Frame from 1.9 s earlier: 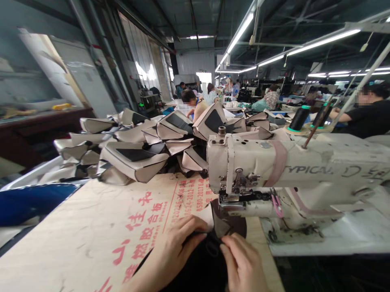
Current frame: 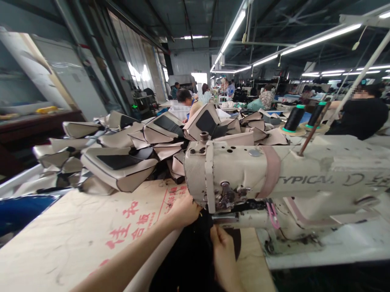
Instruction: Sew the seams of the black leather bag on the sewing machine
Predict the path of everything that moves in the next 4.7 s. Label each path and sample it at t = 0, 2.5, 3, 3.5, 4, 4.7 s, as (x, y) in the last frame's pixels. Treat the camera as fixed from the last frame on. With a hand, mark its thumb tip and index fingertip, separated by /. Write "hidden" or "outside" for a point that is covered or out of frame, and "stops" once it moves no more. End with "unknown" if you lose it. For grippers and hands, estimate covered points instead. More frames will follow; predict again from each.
black and beige leather bag: (186, 255) (160, 256) (161, 255) (162, 265) (164, 262) (164, 265)
left hand: (199, 206)/(200, 211) (206, 213)/(203, 216) (207, 212)/(204, 211) (207, 212)/(202, 219) (205, 212)/(203, 213) (207, 212)/(201, 219)

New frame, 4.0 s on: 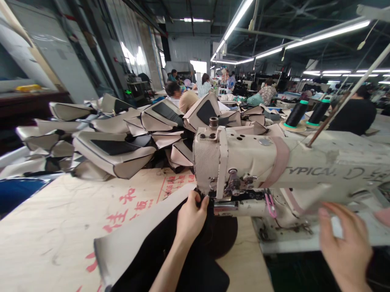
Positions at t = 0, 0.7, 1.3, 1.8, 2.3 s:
right hand: (315, 217)/(318, 207) (343, 226)/(345, 210) (334, 221)/(344, 206) (328, 221)/(343, 206) (326, 222)/(337, 208)

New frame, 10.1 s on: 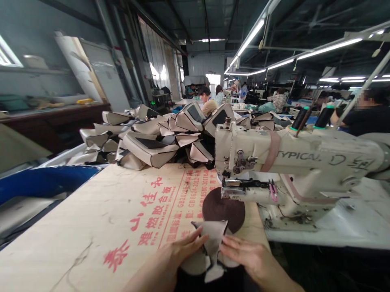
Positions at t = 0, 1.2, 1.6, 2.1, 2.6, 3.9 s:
black and beige leather bag: (210, 260) (211, 245) (212, 225) (215, 217) (222, 233) (218, 228)
right hand: (236, 256)/(220, 247) (229, 247)/(219, 228) (231, 216)/(223, 210) (234, 220)/(224, 211) (234, 214)/(227, 207) (231, 211)/(226, 212)

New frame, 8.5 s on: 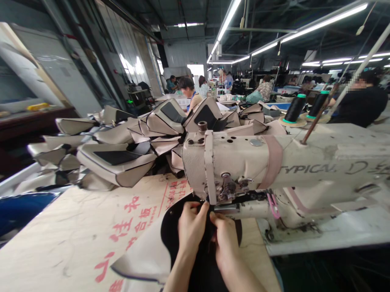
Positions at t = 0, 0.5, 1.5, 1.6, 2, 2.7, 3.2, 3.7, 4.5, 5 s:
black and beige leather bag: (166, 251) (166, 246) (165, 252) (165, 250) (169, 251) (171, 256) (172, 242) (173, 245) (174, 258) (185, 245)
left hand: (207, 203)/(201, 208) (208, 203)/(201, 207) (207, 202)/(201, 205) (207, 202)/(201, 205) (208, 202)/(202, 204) (209, 205)/(204, 209) (207, 196)/(204, 198) (206, 197)/(205, 195) (202, 207)/(200, 203) (202, 216)/(205, 199)
right hand: (211, 213)/(209, 221) (211, 212)/(209, 222) (211, 209)/(208, 223) (215, 212)/(213, 228) (343, 218)/(346, 202) (345, 223)/(347, 207) (337, 219)/(347, 203) (337, 229)/(344, 213) unknown

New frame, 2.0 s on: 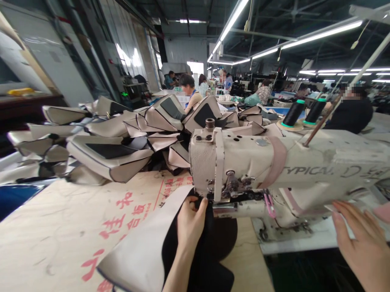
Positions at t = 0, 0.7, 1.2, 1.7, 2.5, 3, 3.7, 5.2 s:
black and beige leather bag: (166, 247) (168, 252) (168, 239) (170, 241) (170, 254) (182, 241) (149, 275) outside
left hand: (206, 199)/(200, 201) (207, 202)/(201, 206) (205, 194)/(202, 195) (205, 194)/(203, 192) (201, 203)/(198, 200) (200, 212)/(204, 196) (168, 264)/(161, 262) (54, 289)/outside
right hand: (334, 218)/(338, 203) (336, 223)/(339, 207) (329, 219)/(339, 204) (329, 228)/(336, 213) unknown

